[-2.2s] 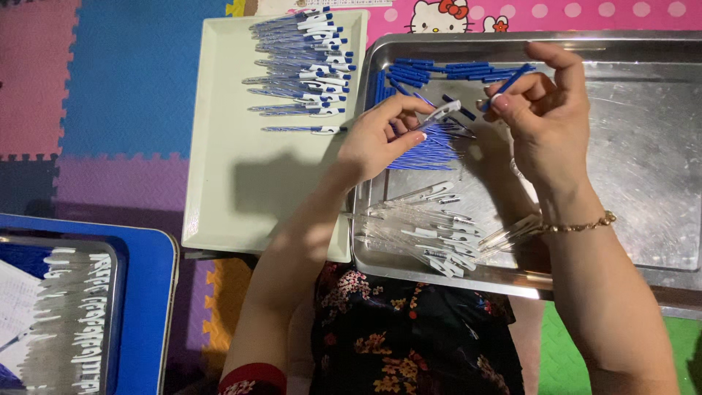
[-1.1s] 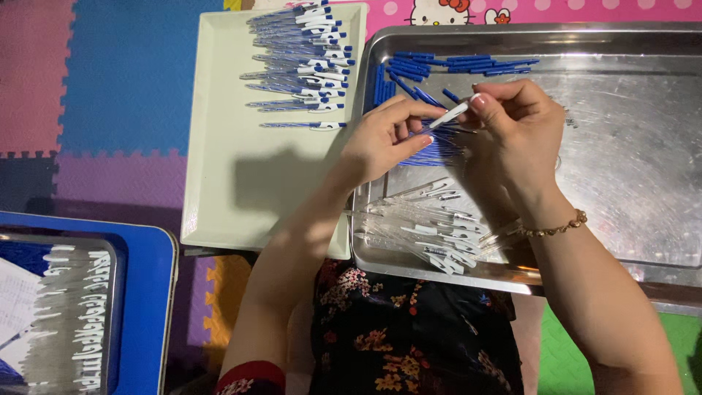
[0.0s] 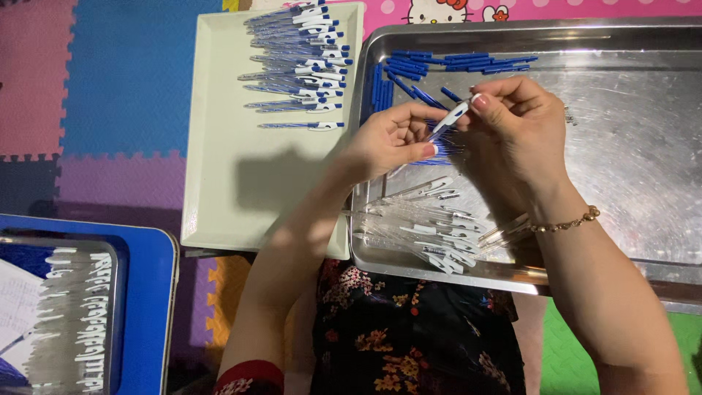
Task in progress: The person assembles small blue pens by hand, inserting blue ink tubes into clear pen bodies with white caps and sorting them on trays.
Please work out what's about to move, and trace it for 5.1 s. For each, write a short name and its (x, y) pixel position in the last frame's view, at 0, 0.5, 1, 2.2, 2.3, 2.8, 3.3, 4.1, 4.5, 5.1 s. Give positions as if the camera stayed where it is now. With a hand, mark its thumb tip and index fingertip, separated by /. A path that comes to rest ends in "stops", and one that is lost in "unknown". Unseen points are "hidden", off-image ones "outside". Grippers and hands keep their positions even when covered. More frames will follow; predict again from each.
clear pen body with white cap: (434, 133) (434, 138) (436, 141) (432, 141) (431, 139) (297, 66) hidden hidden hidden hidden
thin blue ink tube: hidden hidden hidden hidden hidden hidden hidden (411, 173) (440, 139) (500, 66)
left hand: (434, 150)/(443, 110) (430, 157)/(446, 124) (431, 161)/(445, 131) (433, 141)/(447, 139) (431, 141)/(441, 143) (297, 72)/(301, 55) (342, 76)/(345, 64) (395, 108)/(391, 104) (401, 102)/(404, 85) (417, 227)/(412, 216)
right hand: (470, 96)/(473, 88) (480, 95)/(483, 99) (477, 102)/(479, 104) (466, 102)/(472, 104) (466, 103)/(470, 104) (512, 74)/(513, 76) (461, 168)/(464, 158) (433, 169)/(441, 161) (449, 175)/(448, 170) (500, 90)/(505, 87)

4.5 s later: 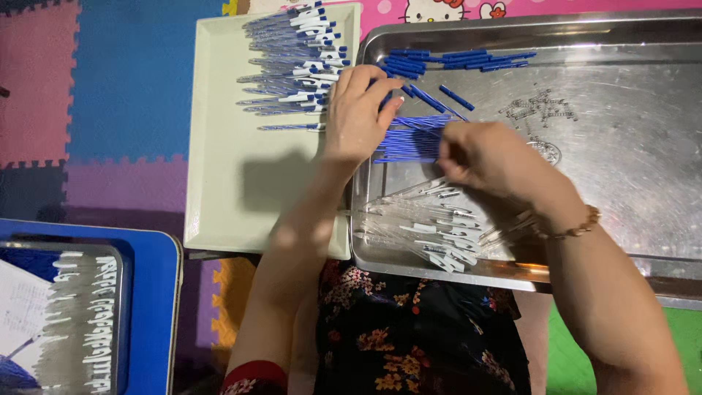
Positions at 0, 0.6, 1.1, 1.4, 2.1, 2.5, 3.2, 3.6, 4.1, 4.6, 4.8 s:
clear pen body with white cap: hidden (400, 210) (395, 138) (396, 136) (406, 150) (407, 153) (408, 155) (409, 155) (401, 131) (409, 135) (414, 141)
thin blue ink tube: (438, 136) (496, 62) (452, 109) (450, 148) (493, 125) (492, 126) (523, 101) (489, 111) hidden hidden hidden
blue pen plunger: (456, 97) (456, 97) (456, 97) (456, 97) (456, 97) (456, 97) (456, 97) (455, 96) (454, 95) (484, 78) (478, 91)
left hand: (399, 100)/(401, 83) (417, 225)/(411, 214) (415, 127)/(418, 129) (407, 127)/(419, 115) (416, 148)/(430, 132) (419, 143)/(435, 130) (421, 139)/(445, 129) (422, 140)/(445, 129) (403, 108)/(422, 95) (413, 127)/(430, 100) (417, 136)/(439, 111)
right hand: (449, 173)/(447, 167) (497, 85)/(502, 83) (483, 131)/(475, 132) (460, 174)/(458, 154) (455, 135)/(453, 124) (453, 135)/(451, 128) (537, 89)/(490, 49) (477, 109)/(447, 56) (470, 102)/(462, 86) (469, 91)/(477, 74) (465, 99)/(491, 69)

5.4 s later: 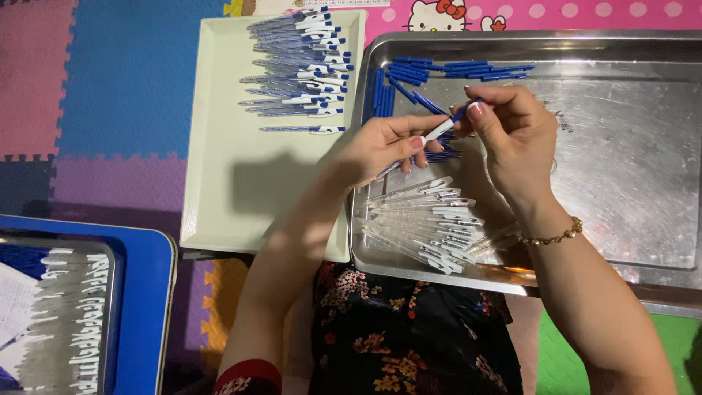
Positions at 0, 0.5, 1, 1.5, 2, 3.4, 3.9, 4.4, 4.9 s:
clear pen body with white cap: (417, 147) (421, 147) (424, 149) (422, 146) (306, 71) hidden hidden hidden hidden
thin blue ink tube: hidden hidden hidden hidden hidden hidden (439, 137) (449, 64) (444, 88)
left hand: (423, 143)/(441, 119) (426, 141)/(439, 125) (428, 142)/(438, 135) (427, 138)/(437, 134) (315, 77)/(316, 62) (427, 137)/(411, 136) (441, 137)/(432, 133) (440, 166)/(426, 163) (422, 196)/(411, 195)
right hand: (473, 104)/(474, 90) (468, 111)/(470, 99) (466, 114)/(468, 106) (463, 112)/(465, 103) (514, 77)/(513, 84) (443, 135)/(442, 126) (451, 153)/(451, 138) (508, 105)/(503, 96) (519, 121)/(530, 108)

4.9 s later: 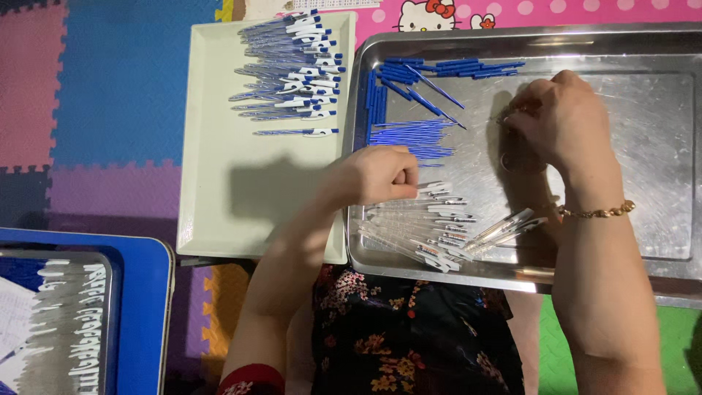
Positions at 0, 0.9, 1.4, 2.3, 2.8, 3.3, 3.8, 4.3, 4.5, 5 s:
clear pen body with white cap: (404, 190) (421, 154) (419, 147) (419, 145) (398, 115) (399, 116) (417, 146) (416, 140) stops
small metal spring: hidden (499, 109) (461, 123) hidden hidden hidden hidden hidden hidden hidden
thin blue ink tube: hidden hidden hidden hidden (412, 134) (463, 116) (516, 80) hidden hidden hidden
left hand: (416, 194)/(405, 194) (423, 158)/(422, 152) (419, 151)/(434, 137) (420, 147)/(432, 134) (399, 115)/(408, 96) (399, 115)/(407, 97) (418, 147)/(430, 136) (418, 143)/(430, 130) (415, 136)/(425, 124) (413, 140)/(426, 126)
right hand: (511, 116)/(521, 103) (513, 111)/(506, 94) (466, 128)/(471, 124) (460, 121)/(457, 104) (429, 136)/(427, 128) (459, 120)/(460, 110) (496, 81)/(581, 33) (459, 106)/(458, 91) (463, 103)/(457, 95) (513, 214)/(511, 213)

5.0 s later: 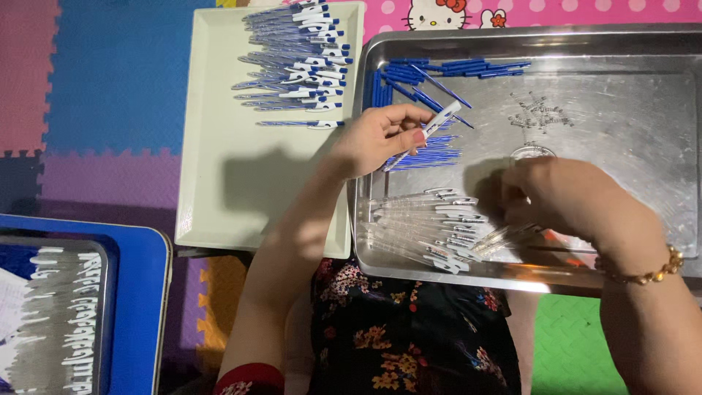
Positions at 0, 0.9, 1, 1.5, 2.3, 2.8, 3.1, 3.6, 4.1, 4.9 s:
clear pen body with white cap: (422, 134) (421, 127) (413, 121) (406, 112) (420, 131) (422, 136) (424, 137) (421, 138) stops
blue pen plunger: (429, 101) (430, 103) (430, 104) (431, 105) (487, 88) (485, 93) (480, 97) (475, 100) hidden hidden
left hand: (423, 136)/(436, 122) (421, 130)/(433, 113) (413, 122)/(425, 106) (404, 113)/(414, 96) (420, 132)/(433, 122) (424, 137)/(437, 125) (423, 137)/(435, 122) (423, 138)/(432, 127) (422, 136)/(432, 124) (421, 134)/(431, 119)
right hand: (518, 214)/(516, 213) (465, 134)/(468, 124) (460, 115)/(466, 105) (442, 110)/(446, 106) (472, 98)/(491, 58) (477, 92)/(482, 67) (480, 89)/(477, 77) (474, 95)/(467, 85) (460, 102)/(460, 96) (455, 100)/(457, 99)

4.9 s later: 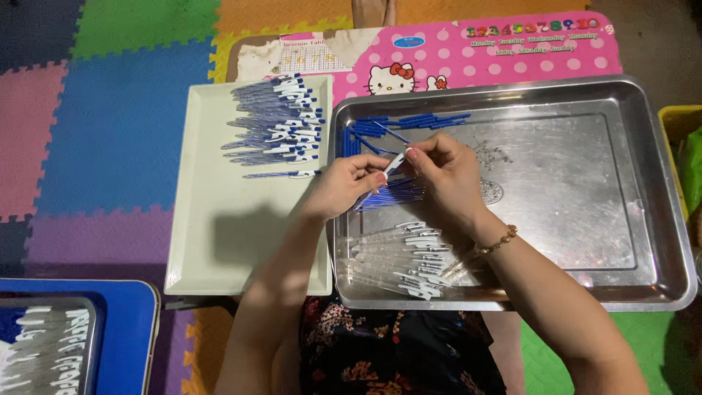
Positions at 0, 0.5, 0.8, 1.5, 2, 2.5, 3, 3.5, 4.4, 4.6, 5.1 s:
clear pen body with white cap: (381, 179) (386, 176) (391, 176) (388, 184) (390, 186) (393, 182) (352, 153) hidden hidden hidden hidden
left hand: (385, 177)/(393, 164) (388, 175)/(398, 162) (388, 184)/(399, 164) (387, 189)/(398, 170) (388, 191)/(398, 171) (391, 188)/(401, 168) (353, 156)/(365, 149) (286, 185)/(277, 176) (334, 371)/(341, 358) (325, 369)/(317, 372) (330, 370)/(314, 381)
right hand: (408, 148)/(410, 147) (419, 143)/(422, 139) (422, 140)/(423, 135) (419, 151)/(420, 147) (420, 153)/(425, 151) (421, 147)/(425, 144) (433, 132)/(434, 141) (435, 130)/(437, 138) (454, 126)/(454, 132) (450, 131)/(451, 135) (431, 147)/(430, 142)

